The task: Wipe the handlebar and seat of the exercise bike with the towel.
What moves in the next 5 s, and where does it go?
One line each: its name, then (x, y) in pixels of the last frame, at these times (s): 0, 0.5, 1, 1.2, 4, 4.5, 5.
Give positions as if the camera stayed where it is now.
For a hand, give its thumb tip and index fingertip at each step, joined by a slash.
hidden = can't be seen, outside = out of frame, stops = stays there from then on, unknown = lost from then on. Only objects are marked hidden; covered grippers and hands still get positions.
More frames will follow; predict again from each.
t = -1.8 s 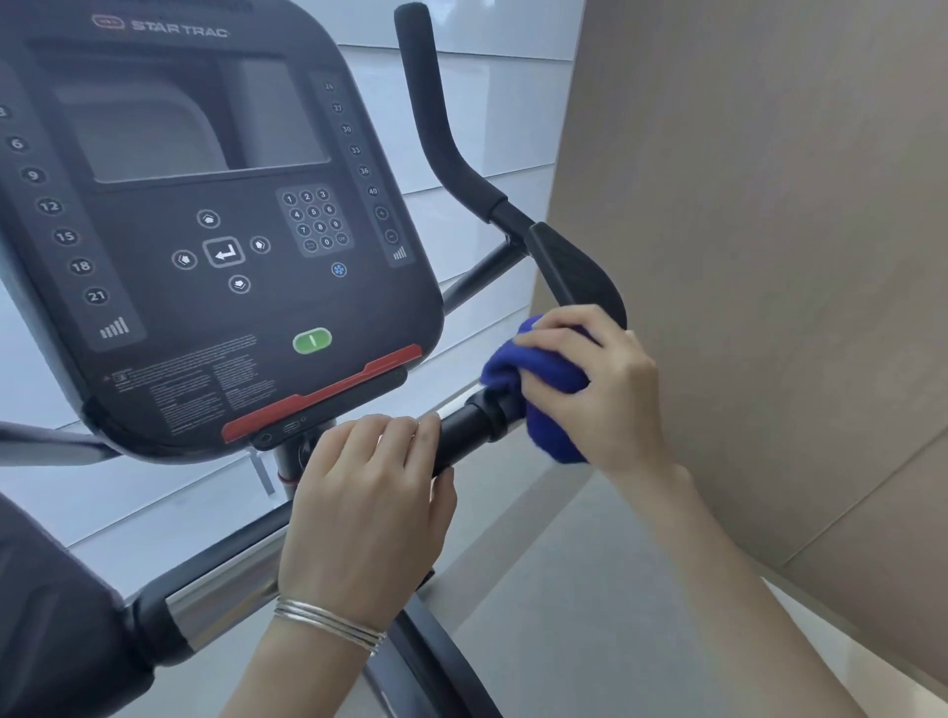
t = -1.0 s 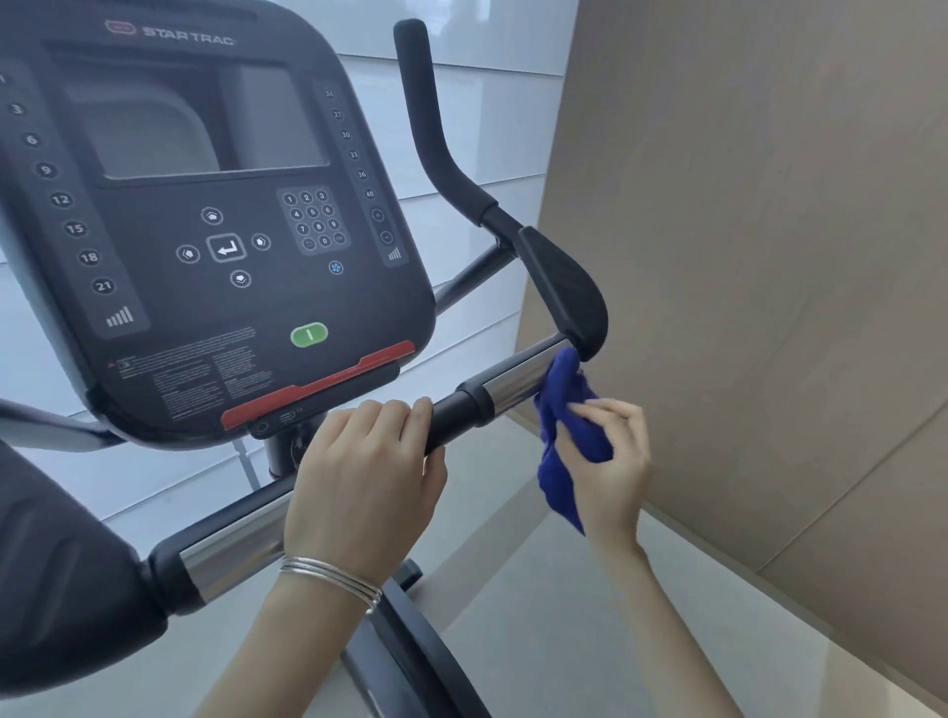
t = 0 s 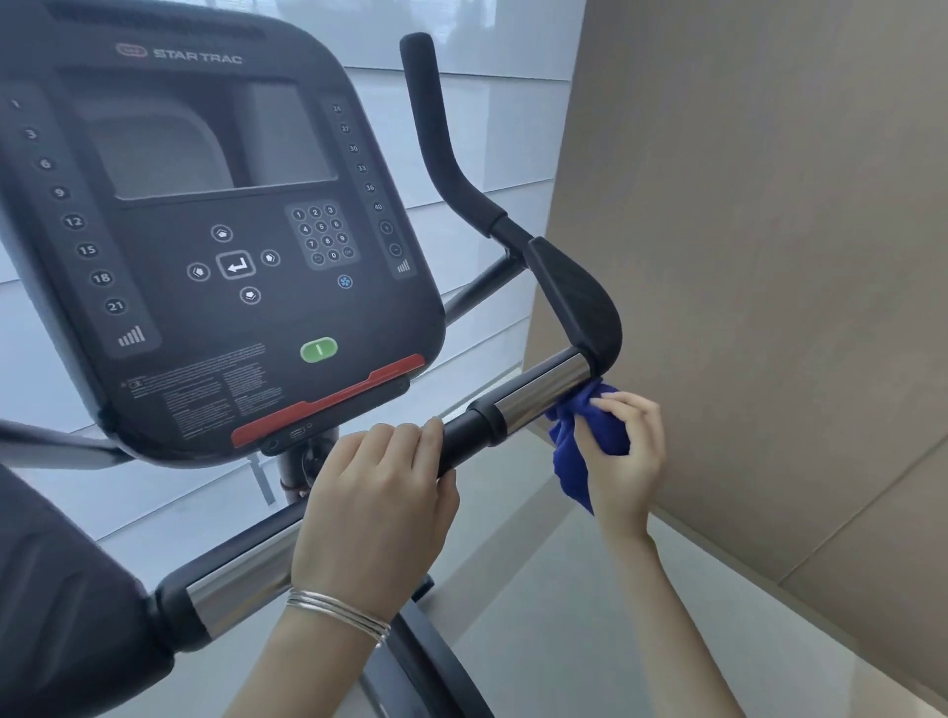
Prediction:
blue towel: (585, 441) (562, 374) (401, 486) (216, 588) hidden hidden (287, 457)
left hand: (438, 462)/(419, 436) (419, 479)/(425, 471) (133, 504)/(126, 496) (147, 529)/(99, 525) outside/(83, 388) outside/(45, 371) outside/(52, 370)
right hand: (579, 415)/(591, 404) (542, 342)/(527, 335) (395, 460)/(384, 432) (216, 571)/(209, 530) unknown

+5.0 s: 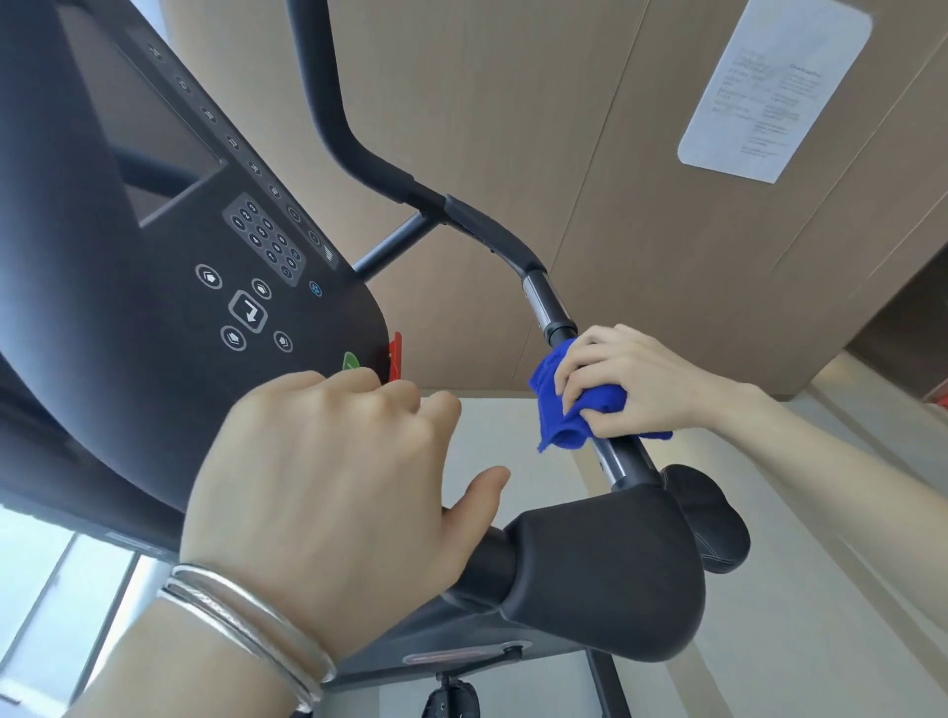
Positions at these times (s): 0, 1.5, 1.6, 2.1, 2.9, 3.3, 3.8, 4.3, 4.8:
blue towel: (581, 397) (574, 333) (570, 352) (773, 441) (855, 546) (767, 512) (658, 498) (657, 502) (673, 497)
left hand: (498, 465)/(433, 464) (484, 455)/(405, 468) (483, 460)/(404, 476) (641, 515)/(541, 530) (745, 596)/(710, 571) (719, 548)/(676, 528) (655, 530)/(623, 517) (659, 546)/(636, 527) (640, 555)/(624, 525)
right hand: (592, 425)/(576, 428) (537, 364)/(546, 355) (551, 373)/(559, 368) (754, 444)/(748, 444) (848, 547)/(837, 548) (756, 517)/(749, 509) (650, 501)/(645, 496) (669, 522)/(653, 509) (667, 516)/(655, 507)

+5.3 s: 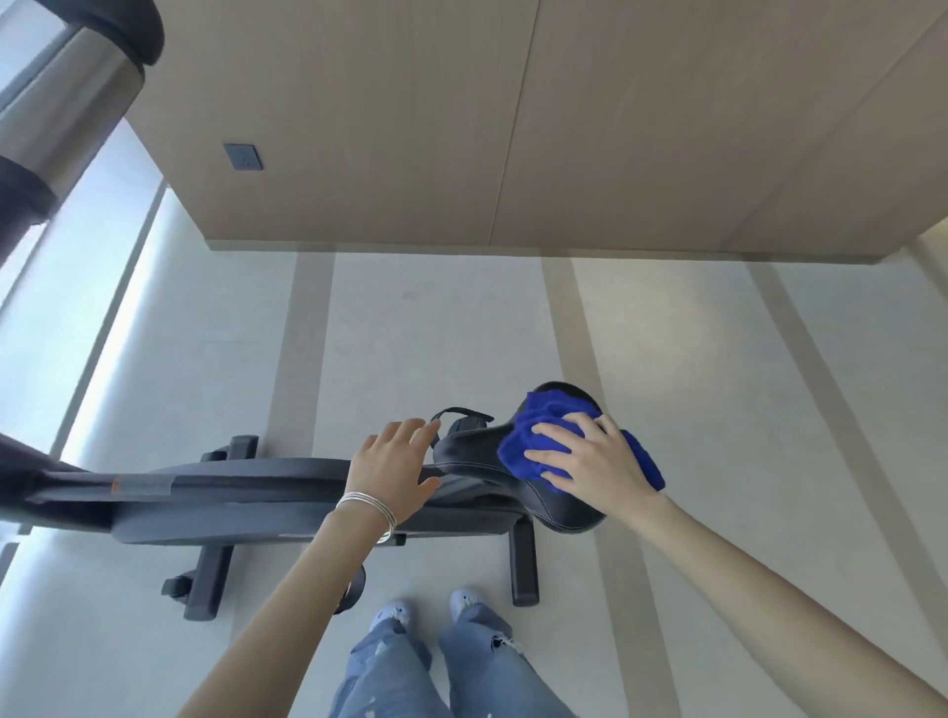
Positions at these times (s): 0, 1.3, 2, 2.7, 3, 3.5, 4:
blue towel: (560, 434) (548, 430) (579, 430) (569, 424) (604, 432) (579, 406) (613, 450)
left hand: (442, 465)/(437, 410) (471, 471)/(462, 425) (472, 471)/(465, 429) (471, 470)/(462, 426) (470, 471)/(462, 427) stops
right hand: (546, 464)/(534, 452) (512, 456)/(506, 445) (561, 456)/(545, 451) (563, 448)/(538, 449) (602, 443)/(582, 438) (552, 397)/(544, 393) (602, 434)/(590, 427)

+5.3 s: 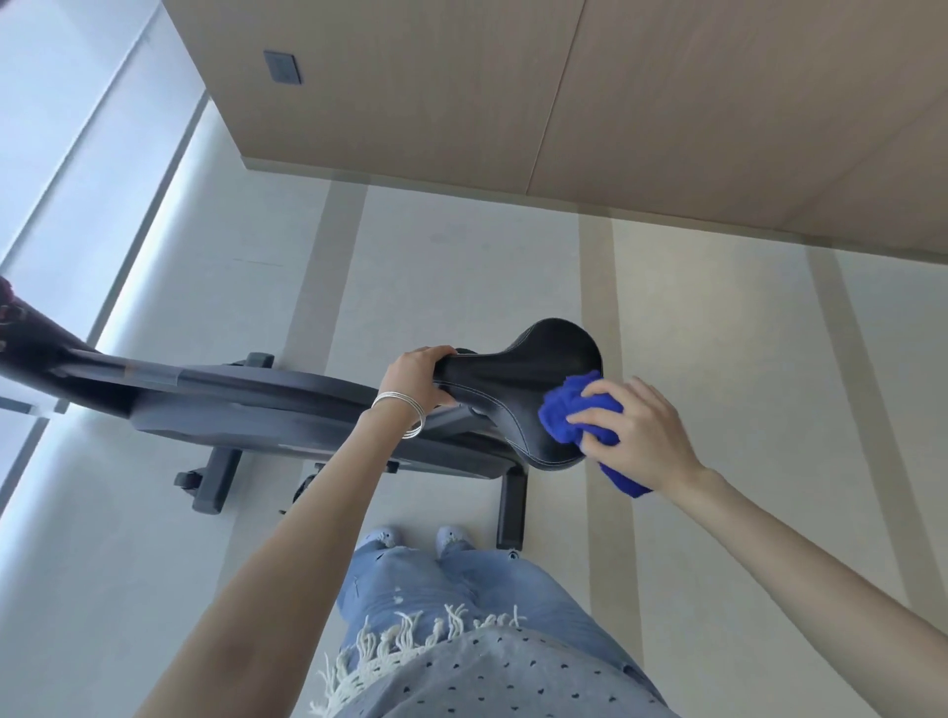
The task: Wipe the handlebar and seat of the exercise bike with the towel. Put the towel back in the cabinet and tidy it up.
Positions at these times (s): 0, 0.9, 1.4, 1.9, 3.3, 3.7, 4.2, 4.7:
blue towel: (588, 422) (631, 433) (576, 338) (561, 390) outside outside outside outside
left hand: (457, 396)/(455, 356) (450, 399)/(452, 355) (450, 394)/(452, 351) (449, 398)/(449, 352) outside outside outside outside
right hand: (590, 424)/(577, 420) (629, 430)/(612, 422) (562, 316)/(559, 316) (560, 416)/(553, 378) outside outside outside outside

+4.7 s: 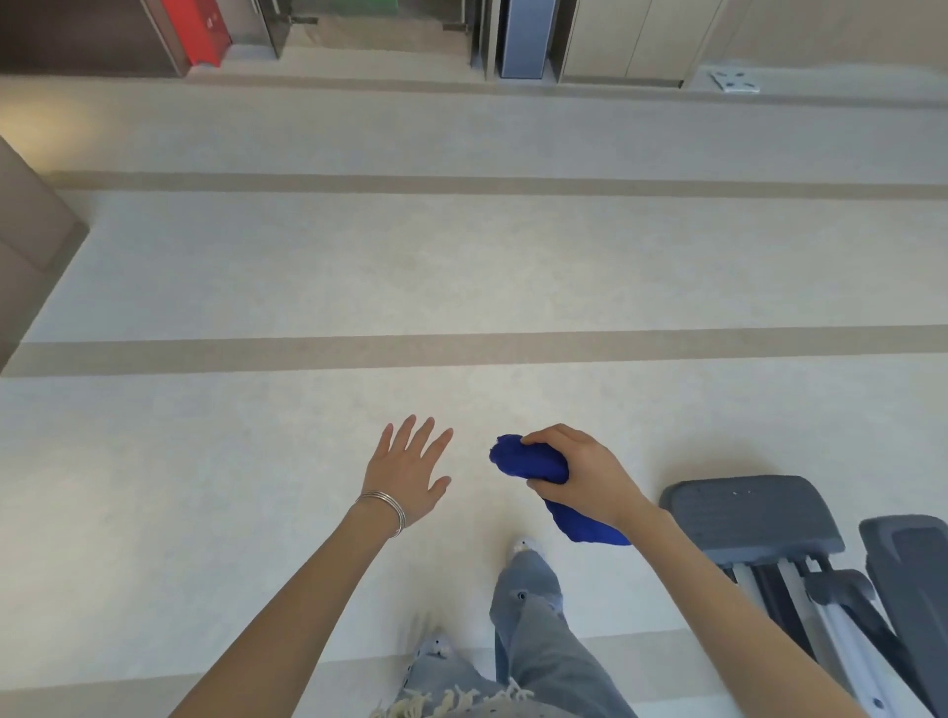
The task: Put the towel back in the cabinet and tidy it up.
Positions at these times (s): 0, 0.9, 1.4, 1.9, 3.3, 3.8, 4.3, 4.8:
blue towel: (551, 481) (652, 280) (620, 177) (619, 145) (691, 41) (690, 29) (713, 10) outside
left hand: (448, 469)/(448, 421) (572, 274)/(570, 244) (552, 175)/(556, 152) (560, 148)/(562, 132) (653, 37)/(656, 26) (652, 30)/(654, 22) outside outside
right hand: (533, 480)/(523, 443) (638, 278)/(630, 259) (608, 176)/(603, 161) (608, 144)/(605, 132) (684, 39)/(683, 31) (682, 28)/(682, 21) (706, 9)/(704, 4) outside

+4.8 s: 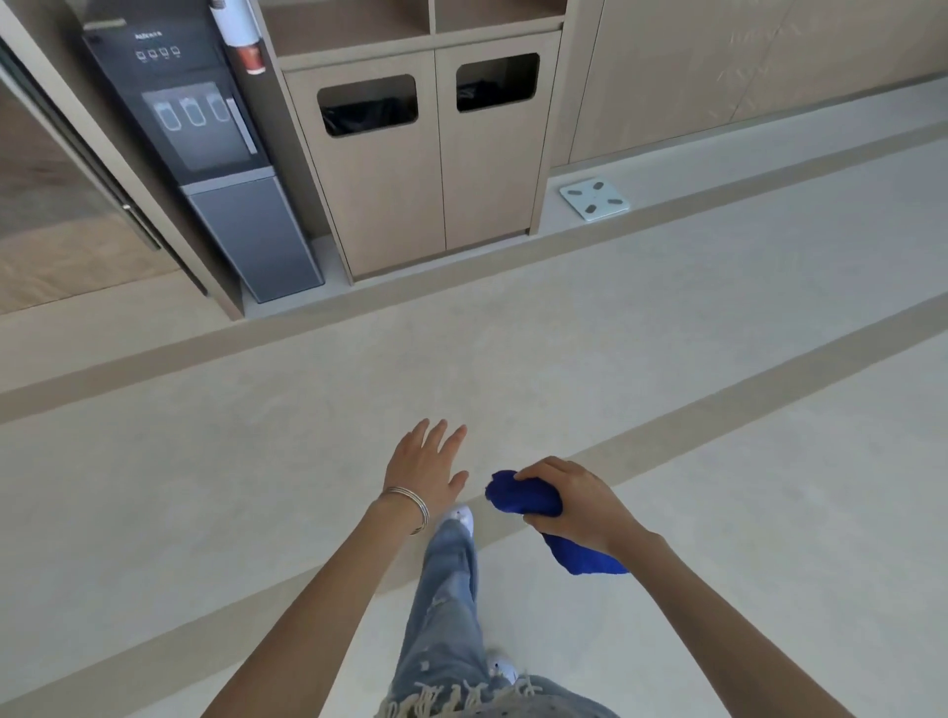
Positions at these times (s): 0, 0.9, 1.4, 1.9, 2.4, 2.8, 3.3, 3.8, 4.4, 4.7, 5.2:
blue towel: (547, 514) (519, 260) (554, 160) (543, 120) (510, 72) (517, 62) (536, 29) outside (505, 2) outside outside
left hand: (465, 462)/(461, 416) (467, 254)/(467, 226) (509, 165)/(502, 143) (498, 123)/(492, 106) (474, 76)/(470, 58) (479, 68)/(474, 53) (504, 45)/(497, 31) (495, 15)/outside (484, 12)/outside (498, 0)/outside (502, 2)/(491, 4)
right hand: (527, 515)/(516, 480) (506, 258)/(500, 240) (542, 158)/(535, 145) (533, 118)/(526, 107) (501, 69)/(497, 59) (509, 59)/(503, 50) (528, 28)/(520, 20) outside outside outside (504, 11)/(501, 1)

